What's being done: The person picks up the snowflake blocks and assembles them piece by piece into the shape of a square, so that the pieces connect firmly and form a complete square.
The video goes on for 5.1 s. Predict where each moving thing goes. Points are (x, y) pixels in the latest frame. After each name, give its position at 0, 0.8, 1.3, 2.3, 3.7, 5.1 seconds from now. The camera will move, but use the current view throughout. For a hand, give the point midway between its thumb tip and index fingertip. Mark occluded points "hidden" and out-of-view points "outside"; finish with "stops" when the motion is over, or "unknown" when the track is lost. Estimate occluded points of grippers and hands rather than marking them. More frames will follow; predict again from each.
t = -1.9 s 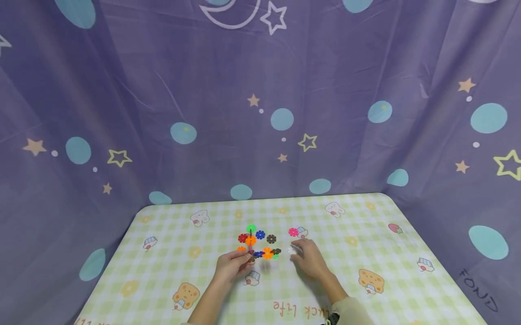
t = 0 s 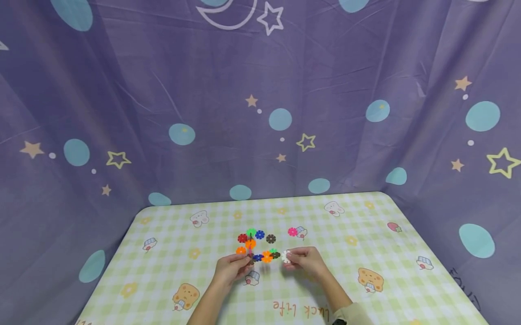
multicolored snowflake block chain: (256, 252) (261, 255) (260, 252) (259, 249) (266, 236) (248, 228)
white snowflake block: (286, 257) (285, 258) (284, 258) (280, 273) (269, 264) (250, 254)
left hand: (244, 258) (248, 260) (246, 257) (244, 251) (259, 263) (241, 252)
right hand: (280, 255) (280, 256) (278, 256) (276, 269) (267, 264) (265, 254)

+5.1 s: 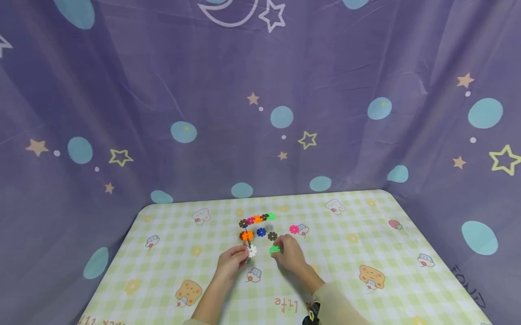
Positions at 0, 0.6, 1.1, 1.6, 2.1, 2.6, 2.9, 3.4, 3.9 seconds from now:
multicolored snowflake block chain: (250, 226) (255, 226) (261, 231) (264, 232) (267, 237) (266, 233) (265, 230) (239, 223) (236, 226)
white snowflake block: (252, 251) (258, 251) (260, 256) (263, 258) (262, 260) (263, 258) (262, 255) (240, 247) (236, 249)
light green snowflake block: (275, 250) (276, 257) (277, 257) (272, 257) (272, 259) (271, 258) (269, 254) (248, 242) (244, 245)
left hand: (243, 250) (249, 251) (252, 254) (254, 255) (254, 258) (255, 257) (254, 252) (232, 245) (228, 247)
right hand: (267, 251) (272, 256) (274, 256) (270, 257) (270, 259) (269, 259) (267, 254) (248, 257) (240, 269)

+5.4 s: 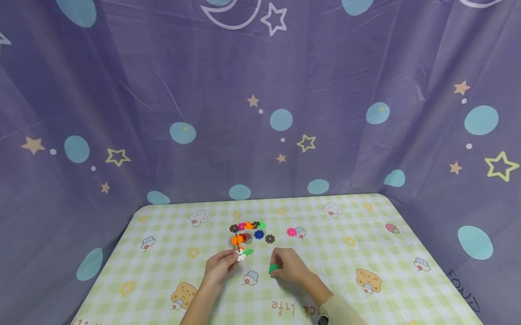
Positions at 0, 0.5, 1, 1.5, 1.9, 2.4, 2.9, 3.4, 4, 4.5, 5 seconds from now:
multicolored snowflake block chain: (240, 233) (245, 234) (254, 236) (255, 236) (256, 238) (263, 239) (261, 229) (242, 220) (243, 229) (246, 232) (251, 234)
white snowflake block: (240, 255) (244, 255) (250, 258) (251, 259) (254, 259) (255, 259) (255, 251) (240, 240) (241, 248) (243, 251) (247, 253)
light green snowflake block: (248, 252) (252, 253) (259, 256) (260, 257) (262, 258) (263, 260) (263, 252) (249, 238) (248, 245) (251, 248) (254, 252)
teal green snowflake block: (274, 268) (273, 261) (269, 255) (269, 257) (270, 259) (271, 262) (271, 255) (257, 235) (256, 244) (259, 246) (263, 250)
brown snowflake block: (270, 238) (270, 238) (270, 238) (270, 238) (270, 238) (270, 238) (270, 238) (270, 238) (282, 264) (285, 265) (281, 261)
left hand: (232, 254) (237, 254) (242, 255) (243, 256) (245, 257) (247, 256) (246, 251) (232, 239) (233, 247) (235, 248) (238, 252)
right hand: (264, 271) (267, 257) (265, 250) (265, 252) (266, 254) (265, 256) (265, 250) (265, 243) (274, 266) (276, 266) (274, 261)

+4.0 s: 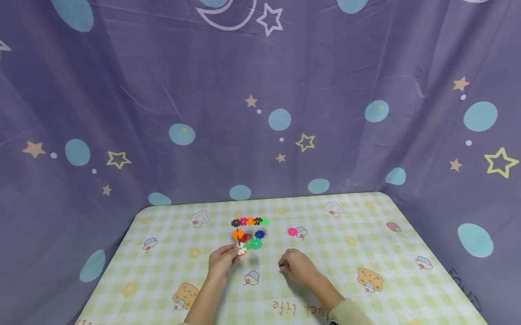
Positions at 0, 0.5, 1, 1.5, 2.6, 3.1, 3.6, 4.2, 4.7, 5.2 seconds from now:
multicolored snowflake block chain: (243, 229) (246, 232) (250, 234) (254, 236) (259, 234) (260, 232) (257, 228) (252, 230) (242, 225) (242, 227)
white snowflake block: (241, 248) (243, 251) (247, 253) (251, 255) (252, 254) (254, 252) (253, 247) (248, 250) (240, 243) (238, 245)
light green snowflake block: (248, 246) (251, 248) (254, 252) (258, 254) (260, 256) (262, 252) (261, 247) (257, 249) (248, 241) (246, 243)
teal green snowflake block: (256, 244) (259, 246) (263, 250) (266, 252) (267, 259) (269, 254) (269, 247) (265, 247) (255, 239) (255, 241)
brown snowflake block: (282, 264) (285, 264) (281, 261) (279, 253) (277, 259) (277, 253) (278, 245) (274, 245) (264, 236) (263, 239)
pink snowflake block: (292, 232) (292, 232) (292, 232) (292, 232) (292, 232) (292, 232) (292, 232) (292, 232) (287, 256) (285, 261)
left hand: (233, 247) (235, 249) (239, 252) (242, 253) (243, 253) (245, 251) (244, 246) (241, 249) (232, 243) (231, 244)
right hand: (274, 265) (276, 266) (274, 261) (274, 252) (269, 259) (271, 255) (275, 245) (287, 241) (281, 260) (279, 259)

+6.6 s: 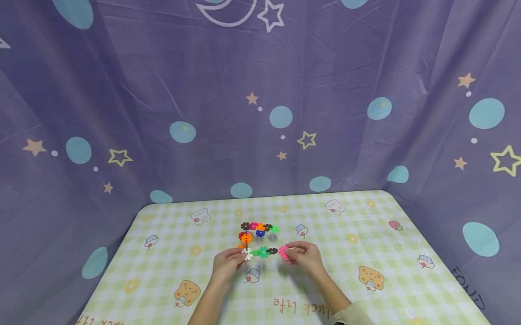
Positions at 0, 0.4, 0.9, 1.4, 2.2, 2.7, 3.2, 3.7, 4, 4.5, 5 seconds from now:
multicolored snowflake block chain: (253, 236) (256, 237) (258, 236) (260, 236) (268, 243) (269, 227) (265, 228) (243, 219) (229, 218) (232, 219) (241, 222)
white snowflake block: (247, 254) (249, 254) (251, 256) (253, 256) (253, 250) (253, 230) (248, 231) (226, 224) (212, 222) (215, 224) (224, 225)
light green snowflake block: (256, 253) (257, 254) (260, 255) (260, 258) (260, 254) (259, 237) (253, 238) hidden hidden hidden hidden
teal green snowflake block: (264, 252) (265, 254) (268, 255) (268, 259) (266, 259) (264, 244) (258, 244) (236, 234) (222, 231) (224, 233) (232, 235)
brown snowflake block: (273, 251) (274, 254) (277, 255) (277, 260) (274, 263) (270, 251) (263, 252) hidden hidden hidden hidden
pink snowflake block: (284, 253) (284, 256) (287, 256) (285, 261) (282, 269) (274, 258) (268, 259) (247, 245) (235, 240) (235, 243) (242, 246)
orange snowflake block: (242, 246) (242, 246) (242, 246) (242, 246) (242, 246) (242, 246) (242, 246) (242, 246) (242, 246) (248, 256) (274, 268)
left hand: (240, 252) (241, 252) (244, 255) (245, 254) (245, 245) (258, 256) (259, 257) (238, 245) (226, 241) (226, 243) (233, 245)
right hand: (279, 249) (278, 251) (281, 252) (280, 258) (276, 267) (272, 254) (264, 255) (253, 261) (241, 260) (245, 265) (267, 271)

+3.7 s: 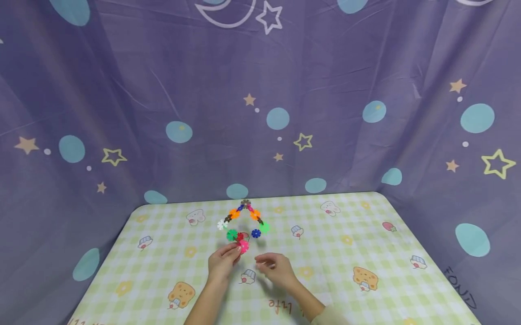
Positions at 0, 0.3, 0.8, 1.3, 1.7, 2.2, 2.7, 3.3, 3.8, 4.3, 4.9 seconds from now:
multicolored snowflake block chain: (239, 220) (225, 219) (228, 220) (237, 223) (243, 226) (244, 227) (250, 229) (254, 230) stops
white snowflake block: (222, 225) (208, 223) (211, 225) (220, 226) (226, 228) (228, 229) (234, 229) (239, 230) stops
teal green snowflake block: (232, 235) (218, 232) (220, 234) (228, 236) (234, 238) (235, 239) (240, 240) (243, 242) stops
pink snowflake block: (243, 246) (231, 241) (231, 244) (238, 247) (244, 249) (245, 250) (248, 253) (250, 255) stops
orange snowflake block: (237, 249) (237, 249) (244, 257) (270, 269) (270, 270) (267, 266) (261, 255) (260, 252) stops
left hand: (234, 246) (222, 242) (222, 244) (229, 246) (234, 249) (236, 249) (240, 252) stops
right hand: (249, 263) (236, 261) (241, 266) (263, 272) (262, 271) (259, 267) (257, 254) (256, 250) (256, 252) (256, 252) (252, 251)

